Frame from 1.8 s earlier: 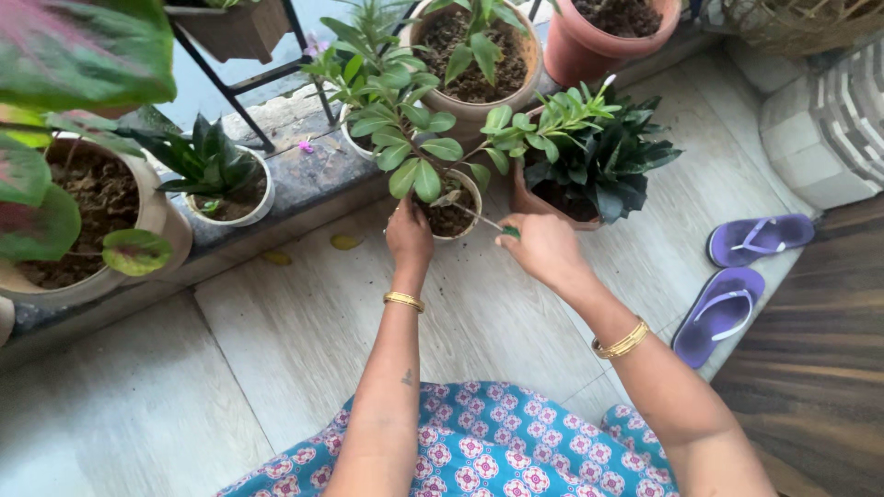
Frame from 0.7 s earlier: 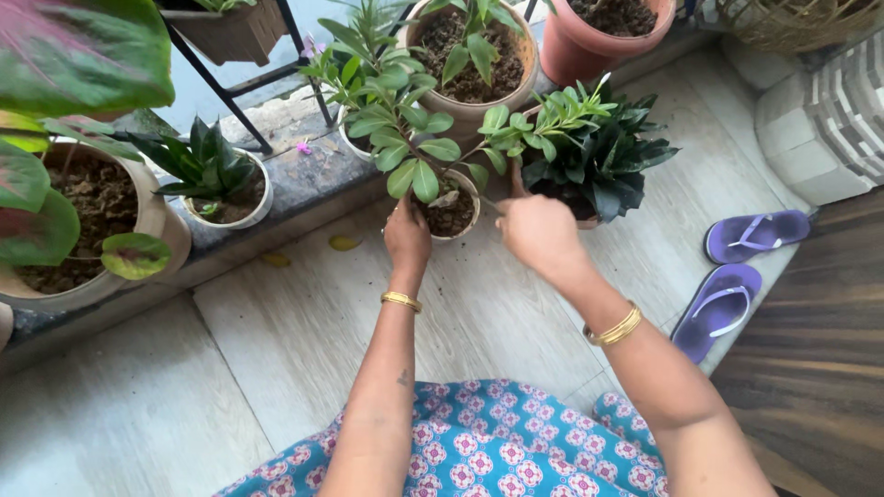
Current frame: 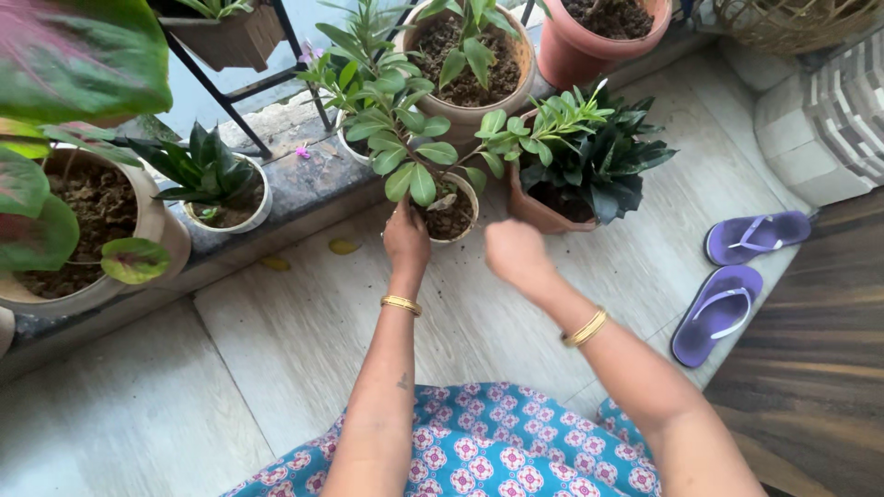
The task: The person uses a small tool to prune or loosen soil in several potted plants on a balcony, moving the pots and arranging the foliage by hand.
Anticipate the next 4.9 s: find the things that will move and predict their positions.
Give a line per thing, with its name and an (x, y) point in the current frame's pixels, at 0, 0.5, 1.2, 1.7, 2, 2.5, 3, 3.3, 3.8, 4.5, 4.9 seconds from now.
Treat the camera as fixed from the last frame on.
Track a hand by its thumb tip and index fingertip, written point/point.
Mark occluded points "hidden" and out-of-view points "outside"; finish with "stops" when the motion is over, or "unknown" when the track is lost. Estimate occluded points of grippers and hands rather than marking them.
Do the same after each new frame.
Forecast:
green-handled screwdriver: hidden hidden (483, 238) (443, 248) (454, 255) (442, 244) (463, 245) (490, 224) (488, 219) (489, 214) (490, 211)
left hand: (414, 211)/(408, 189) (412, 211)/(408, 189) (410, 213)/(405, 193) (400, 209)/(399, 194) (403, 213)/(401, 203) (406, 213)/(403, 198) (408, 213)/(402, 198) (408, 212)/(402, 196) (406, 211)/(403, 198) (408, 211)/(406, 196) (410, 217)/(392, 197)
right hand: (492, 246)/(499, 248) (483, 247)/(493, 249) (484, 250)/(484, 237) (445, 266)/(453, 263) (451, 262)/(454, 251) (446, 263)/(447, 251) (468, 259)/(472, 250) (502, 237)/(505, 230) (502, 233)/(500, 224) (484, 232)/(490, 229) (500, 230)/(507, 225)

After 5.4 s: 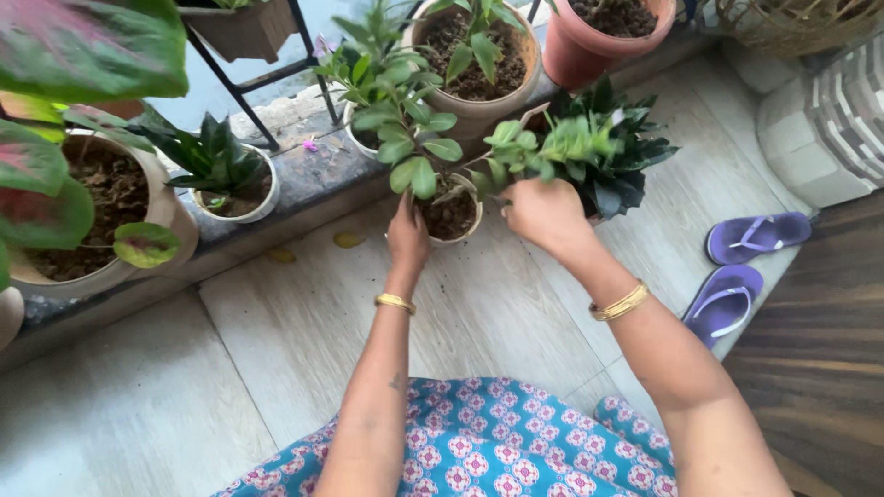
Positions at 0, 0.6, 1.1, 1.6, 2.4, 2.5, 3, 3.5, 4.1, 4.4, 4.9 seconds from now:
green-handled screwdriver: (499, 200) (502, 184) (489, 191) (490, 213) (494, 246) (499, 247) (473, 281) (421, 290) (442, 274) (441, 264) (488, 258)
left hand: (416, 207)/(409, 186) (418, 209)/(418, 188) (416, 210)/(420, 191) (416, 208)/(407, 185) (438, 219)/(417, 185) (449, 222)/(427, 184) (379, 195)/(379, 189) (356, 169)/(334, 147) (386, 204)/(383, 193) (362, 175)/(343, 136) (424, 218)/(414, 198)
right hand: (507, 214)/(510, 206) (511, 208)/(515, 197) (496, 213)/(497, 206) (502, 227)/(502, 214) (492, 258)/(499, 241) (495, 259)/(502, 242) (490, 288)/(494, 272) (456, 295)/(458, 279) (468, 288)/(471, 272) (473, 283)/(476, 268) (503, 277)/(511, 259)

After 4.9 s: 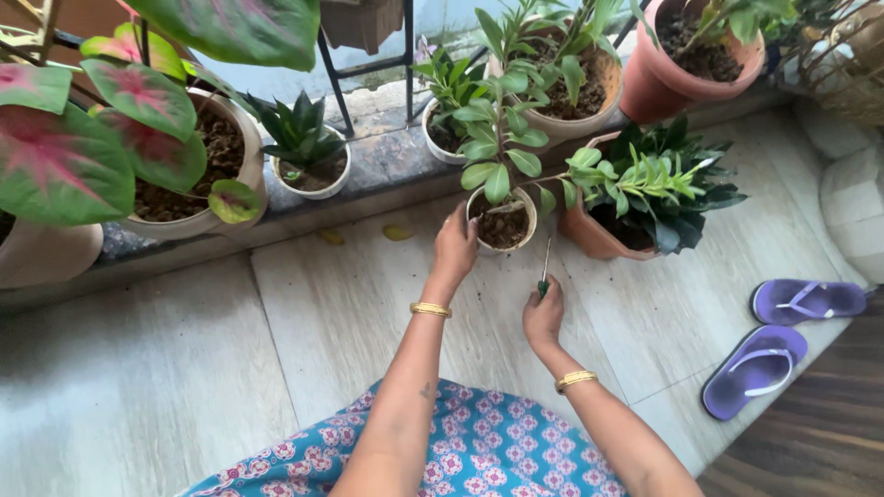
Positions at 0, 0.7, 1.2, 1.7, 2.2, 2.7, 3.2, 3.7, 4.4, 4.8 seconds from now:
green-handled screwdriver: (546, 269) (444, 325) stops
small white pot with leafy flowering plant: (501, 220) (503, 227) (481, 252) (426, 250) (376, 182) (364, 160) (359, 152) (363, 150) (368, 150) (370, 147)
large green and pink caladium leaf: (232, 23) (232, 23) (232, 23) (232, 23) (232, 23) (232, 23) (232, 23) (232, 23) outside outside
left hand: (474, 220)/(467, 198) (471, 223)/(469, 199) (454, 253)/(455, 228) (397, 248)/(401, 217) (352, 196)/(348, 161) (362, 179)/(339, 152) (355, 180)/(332, 151) (279, 143)/(282, 130) (142, 77)/(134, 21) (95, 57)/(67, 19)
right hand: (536, 291)/(548, 275) (531, 239)/(530, 227) (515, 257)/(511, 256) (471, 252)/(474, 263) (436, 181)/(430, 163) (429, 178)/(443, 140) (405, 176)/(415, 143) (402, 168)/(416, 134) (407, 172)/(422, 139) (409, 170)/(425, 136)

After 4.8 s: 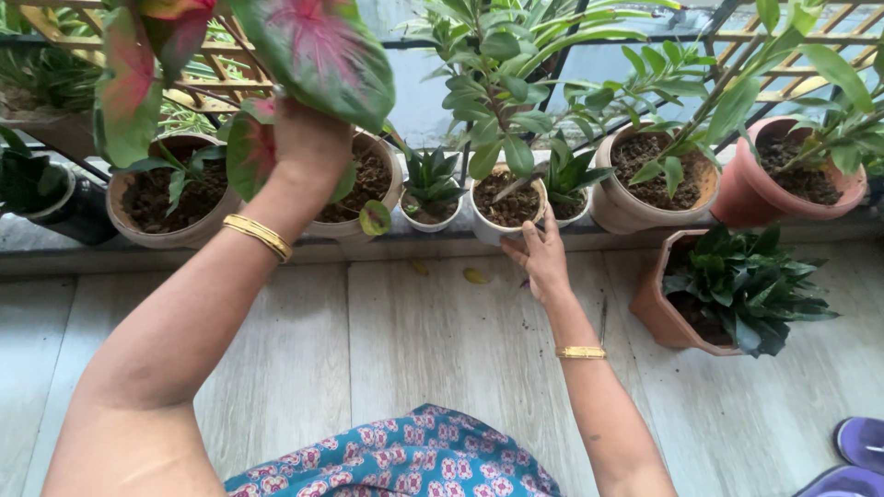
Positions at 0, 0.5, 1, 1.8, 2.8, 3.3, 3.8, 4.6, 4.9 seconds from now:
small white pot with leafy flowering plant: (507, 200) (502, 193) (494, 176) stops
large green and pink caladium leaf: (318, 50) (303, 51) (312, 47) (355, 34) hidden hidden hidden hidden hidden
left hand: (340, 105)/(333, 79) (346, 82)/(336, 51) (354, 97)/(340, 67) (359, 100)/(360, 87) (399, 32)/(393, 32) (397, 61)/(390, 43) (369, 34)/(371, 17) (371, 92)/(358, 30) (360, 85)/(347, 28)
right hand: (526, 223)/(542, 199) (520, 213)/(532, 191) (510, 192)/(523, 174) (504, 218)/(509, 210) (507, 256)/(500, 248) (508, 270)/(499, 264) (501, 276)/(492, 271) stops

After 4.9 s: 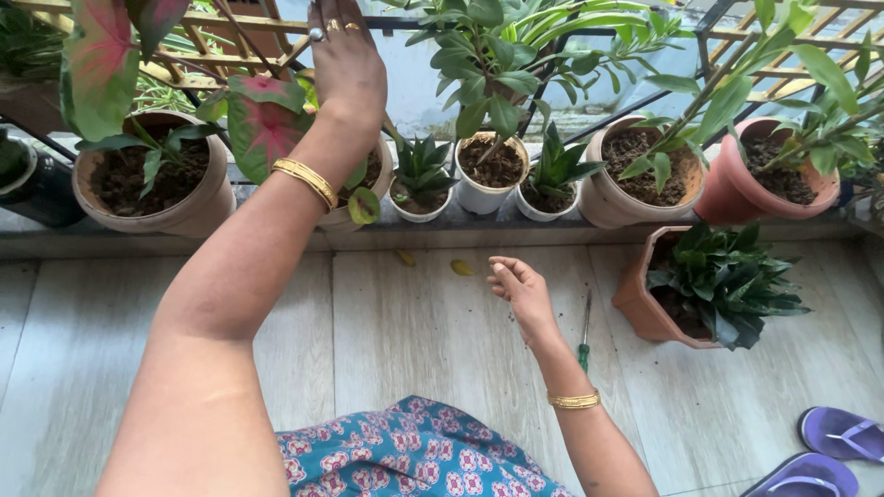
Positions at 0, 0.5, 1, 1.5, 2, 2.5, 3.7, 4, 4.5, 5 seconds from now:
small white pot with leafy flowering plant: (492, 167) (492, 167) (492, 167) (492, 167) (492, 167) (498, 168) (497, 169) (499, 170) (506, 171) (494, 188)
left hand: (358, 66)/(345, 6) (368, 80)/(357, 1) (377, 69)/(374, 5) (363, 61)/outside (441, 135)/(431, 82) (487, 167)/(482, 105) (478, 194)/(474, 194) (494, 199)/(488, 200) (486, 191)/(486, 190) (460, 172)/(463, 167)
right hand: (498, 267)/(490, 261) (495, 271)/(486, 267) (493, 271)/(484, 267) (496, 270)/(488, 265) (499, 266)/(491, 261) (507, 270)/(499, 266) (528, 283)/(526, 274) (537, 286)/(531, 278) (508, 206)/(527, 193) (511, 199)/(518, 181)

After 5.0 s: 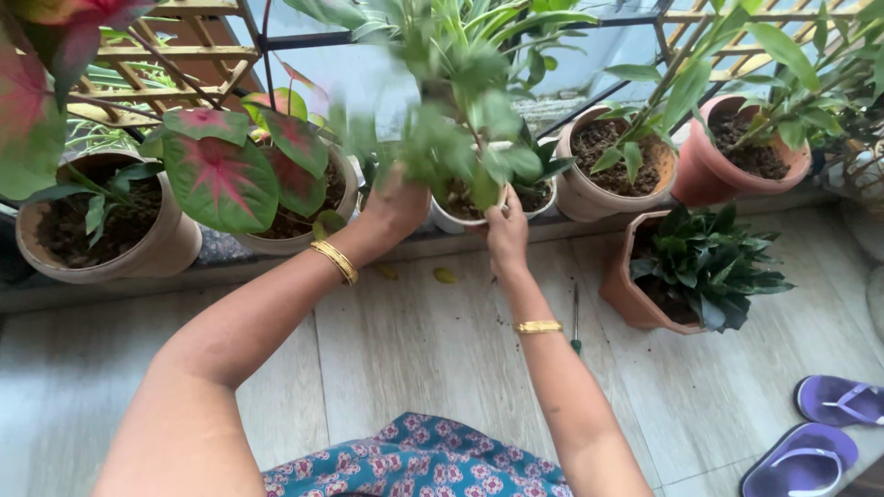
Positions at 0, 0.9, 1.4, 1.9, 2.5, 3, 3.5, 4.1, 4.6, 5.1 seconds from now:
small white pot with leafy flowering plant: (467, 197) (462, 198) (473, 176) stops
left hand: (428, 186)/(431, 180) (426, 182)/(432, 164) (441, 175)/(428, 135) (455, 154)/(443, 120) (425, 129)/(423, 96) (411, 121)/(389, 76) (445, 204)/(457, 170) (470, 148)/(462, 134) (467, 155)/(461, 142) (467, 155)/(456, 154)
right hand: (487, 205)/(492, 186) (487, 202)/(495, 188) (470, 197)/(498, 187) (447, 195)/(484, 190) (450, 203)/(465, 188) (452, 204)/(470, 185) (475, 228)/(490, 203) (495, 250)/(499, 234) (499, 254)/(501, 241) (506, 265)/(508, 250)

